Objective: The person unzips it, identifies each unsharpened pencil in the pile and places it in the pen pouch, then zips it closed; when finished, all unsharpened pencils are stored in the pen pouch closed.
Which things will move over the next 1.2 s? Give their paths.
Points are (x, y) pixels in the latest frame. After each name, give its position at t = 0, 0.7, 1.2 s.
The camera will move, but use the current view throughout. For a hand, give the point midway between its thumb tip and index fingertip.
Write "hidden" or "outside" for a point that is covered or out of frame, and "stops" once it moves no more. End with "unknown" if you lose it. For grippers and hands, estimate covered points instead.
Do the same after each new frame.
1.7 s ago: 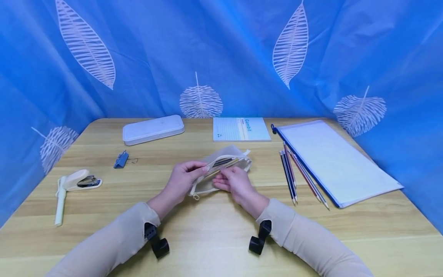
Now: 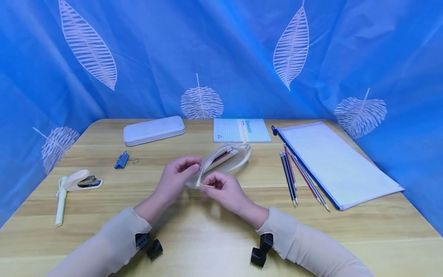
left hand: (199, 164) (204, 189) (203, 188)

